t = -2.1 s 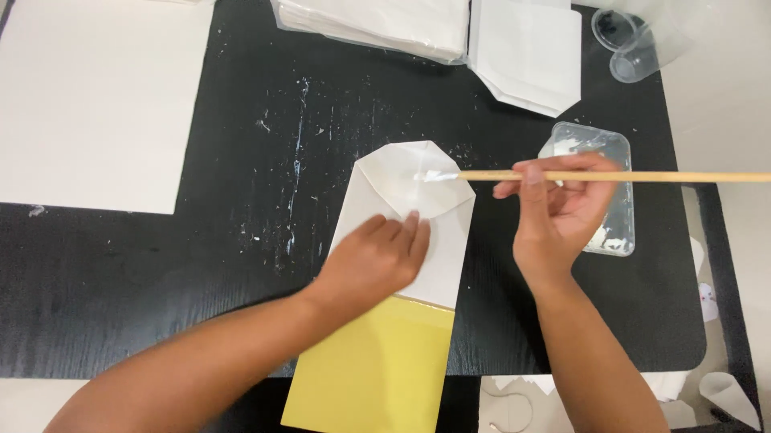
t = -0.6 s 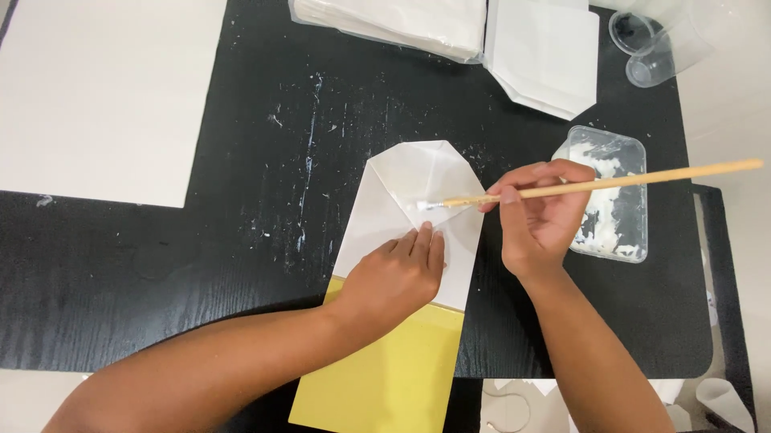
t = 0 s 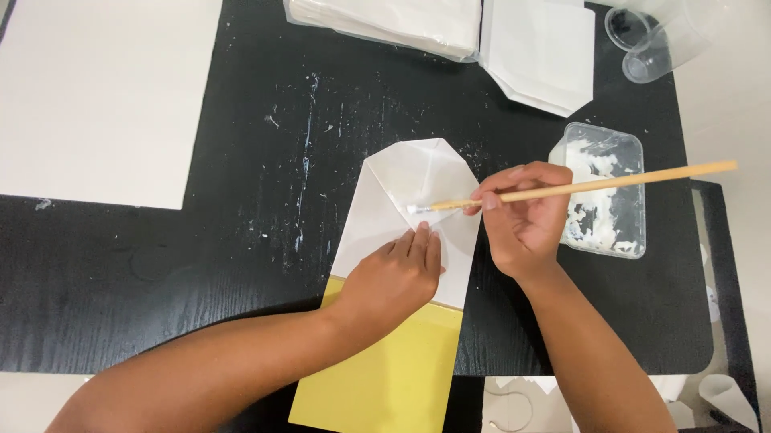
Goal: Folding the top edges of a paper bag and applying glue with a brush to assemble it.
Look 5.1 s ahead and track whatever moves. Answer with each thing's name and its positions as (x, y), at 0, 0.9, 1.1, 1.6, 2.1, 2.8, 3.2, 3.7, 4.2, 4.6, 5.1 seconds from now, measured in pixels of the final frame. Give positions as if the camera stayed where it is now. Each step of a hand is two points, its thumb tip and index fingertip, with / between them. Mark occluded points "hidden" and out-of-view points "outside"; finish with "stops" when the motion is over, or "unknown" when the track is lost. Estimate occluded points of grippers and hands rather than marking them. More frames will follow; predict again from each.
wooden-handled glue brush: (573, 188) (595, 192) (603, 192) (595, 181) (599, 164) (594, 168) (606, 166) (620, 180) (581, 185) (592, 173) (596, 173)
left hand: (414, 257)/(434, 237) (364, 206)/(396, 194) (364, 201)/(394, 190) (366, 202)/(398, 186) (368, 204)/(400, 187) (368, 205)/(399, 187) (367, 205)/(398, 188) (357, 199)/(399, 177) stops
right hand: (487, 194)/(518, 178) (506, 204)/(537, 183) (528, 196)/(561, 176) (522, 200)/(549, 176) (527, 175)/(557, 161) (520, 183)/(550, 163) (535, 178)/(563, 160) (536, 183)/(568, 166) (503, 201)/(530, 181) (526, 183)/(555, 165) (522, 186)/(547, 169)

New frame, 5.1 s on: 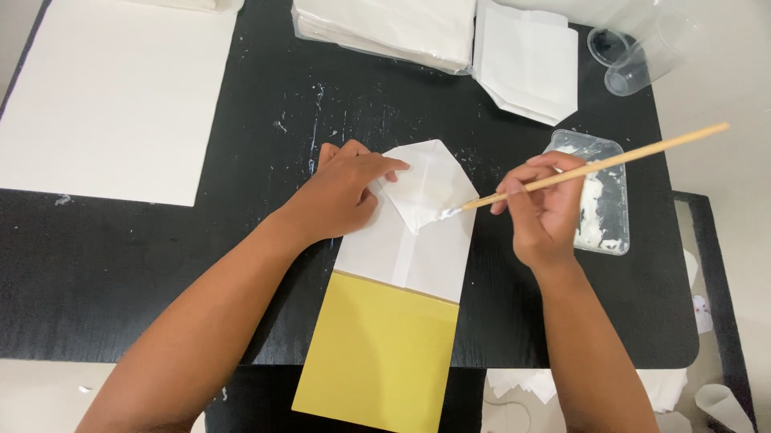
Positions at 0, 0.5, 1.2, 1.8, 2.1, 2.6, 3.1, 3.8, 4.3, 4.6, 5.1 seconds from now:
wooden-handled glue brush: (582, 170) (747, 162) (621, 151) (615, 152) stops
white and yellow paper bag: (396, 281) (397, 282) (398, 280) (398, 280) (406, 272) (404, 271) (405, 271) (403, 272) (404, 266) stops
left hand: (361, 196)/(401, 173) (362, 193)/(410, 176) (367, 200)/(409, 176) (388, 209)/(405, 187) (386, 202)/(399, 185) (391, 204)/(398, 186) (393, 194)/(400, 176) (395, 191)/(400, 167) (387, 186)/(393, 178) (389, 186)/(397, 177) (383, 185)/(386, 177)
right hand: (515, 183)/(538, 166) (731, 153)/outside (599, 162)/(646, 138) (455, 229)/(439, 203) (434, 221)/(420, 192) (427, 206)/(418, 181) (424, 197)/(419, 174) (424, 200)/(422, 160) (420, 193)/(428, 155) (420, 191)/(428, 153) (419, 187)/(406, 171)

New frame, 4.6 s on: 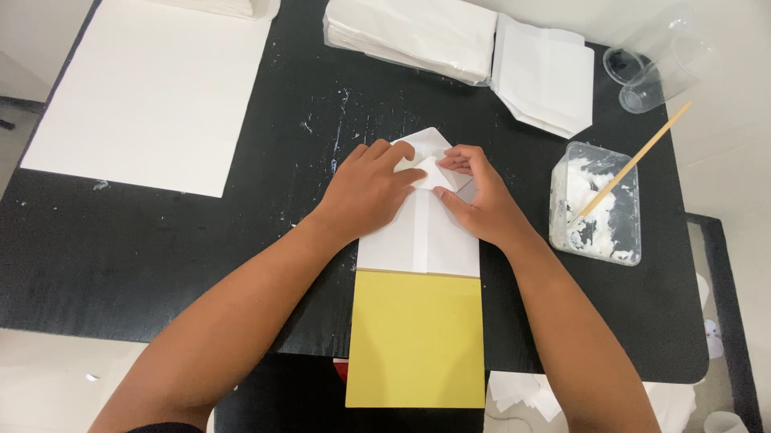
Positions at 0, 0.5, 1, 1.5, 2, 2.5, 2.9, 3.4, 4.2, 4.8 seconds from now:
left hand: (408, 187)/(416, 179) (402, 186)/(405, 179) (392, 196)/(394, 189) (419, 207)/(415, 171) (393, 201)/(391, 187) (395, 196)/(392, 185) (415, 191)/(414, 170) (392, 194)/(387, 185) (398, 192)/(390, 186) (402, 185)/(391, 182)
right hand: (438, 193)/(447, 157) (437, 190)/(425, 174) (442, 201)/(424, 178) (460, 203)/(429, 180) (479, 196)/(456, 202) (475, 196)/(444, 182) (466, 205)/(427, 173) (470, 199)/(446, 186) (438, 190)/(426, 174) (432, 203)/(421, 178)

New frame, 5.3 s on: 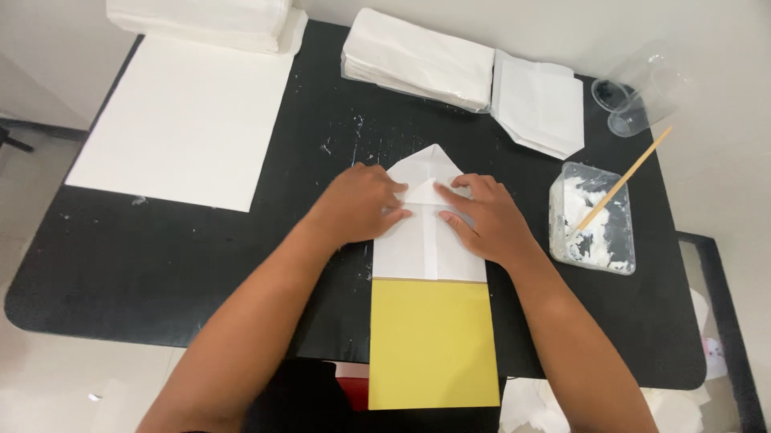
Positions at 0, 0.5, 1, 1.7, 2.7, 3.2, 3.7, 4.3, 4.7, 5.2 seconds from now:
wooden-handled glue brush: (622, 182) (622, 182) (622, 182) (654, 181) (740, 174) (741, 174) (729, 194) (718, 172) (724, 196) (632, 178)
left hand: (407, 213)/(398, 209) (420, 219)/(423, 192) (420, 209)/(416, 179) (418, 214)/(420, 184) (418, 214)/(421, 187) (418, 214)/(421, 186) (414, 205)/(419, 188) (413, 208)/(421, 188) (428, 221)/(429, 192) (450, 223)/(448, 177)
right hand: (444, 213)/(433, 191) (451, 216)/(442, 201) (651, 155)/(634, 151) (653, 176)/(647, 173) (738, 176)/(718, 167) (740, 174)/(722, 164) (758, 194)/outside (695, 172)/(691, 165) (739, 187)/(753, 181) (628, 172)/(642, 165)

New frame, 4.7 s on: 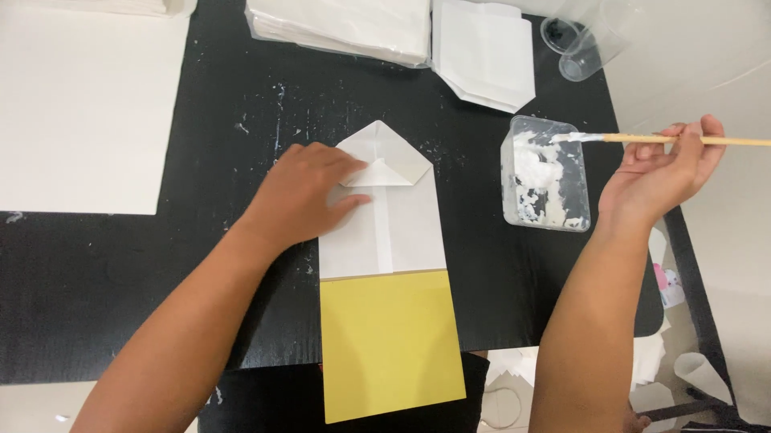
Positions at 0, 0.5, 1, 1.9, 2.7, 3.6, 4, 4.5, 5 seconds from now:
wooden-handled glue brush: (675, 140) (577, 131) (494, 144) (466, 148) (472, 141) (471, 152) (473, 145) (488, 130) (495, 133)
left hand: (365, 199)/(363, 166) (391, 198)/(384, 146) (396, 205)/(389, 159) (396, 206)/(387, 161) (395, 205)/(388, 160) (393, 206)/(384, 157) stops
right hand: (690, 129)/(704, 121) (571, 124)/(586, 114) (440, 134)/(458, 137) (411, 140)/(424, 142) (422, 129)/(432, 134) (421, 136)/(434, 134) (425, 132)/(437, 128) (443, 117)/(459, 119) (445, 121)/(461, 124)

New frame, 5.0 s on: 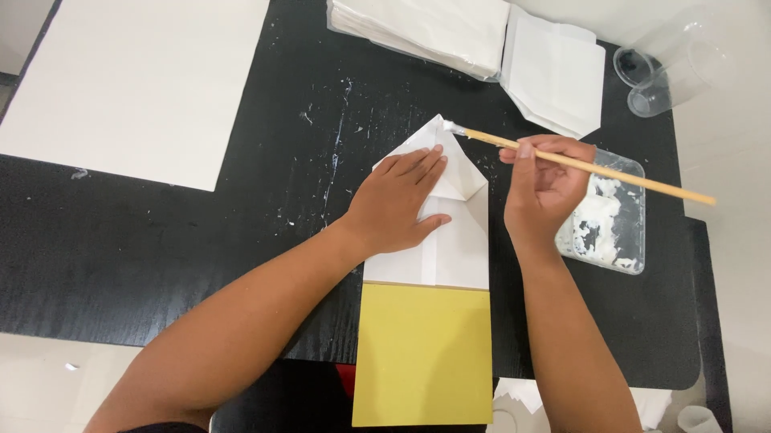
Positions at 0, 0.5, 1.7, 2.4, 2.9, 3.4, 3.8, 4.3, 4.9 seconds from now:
wooden-handled glue brush: (578, 164) (556, 166) (561, 168) (574, 167) (573, 159) (583, 160) (594, 158) (603, 156) (587, 157)
right hand: (526, 144)/(542, 148) (506, 148)/(519, 154) (515, 144)/(528, 150) (520, 149)/(540, 148) (525, 142)/(536, 148) (527, 145)/(543, 144) (537, 142)/(548, 148) (543, 144)/(555, 152) (535, 142)/(545, 146)

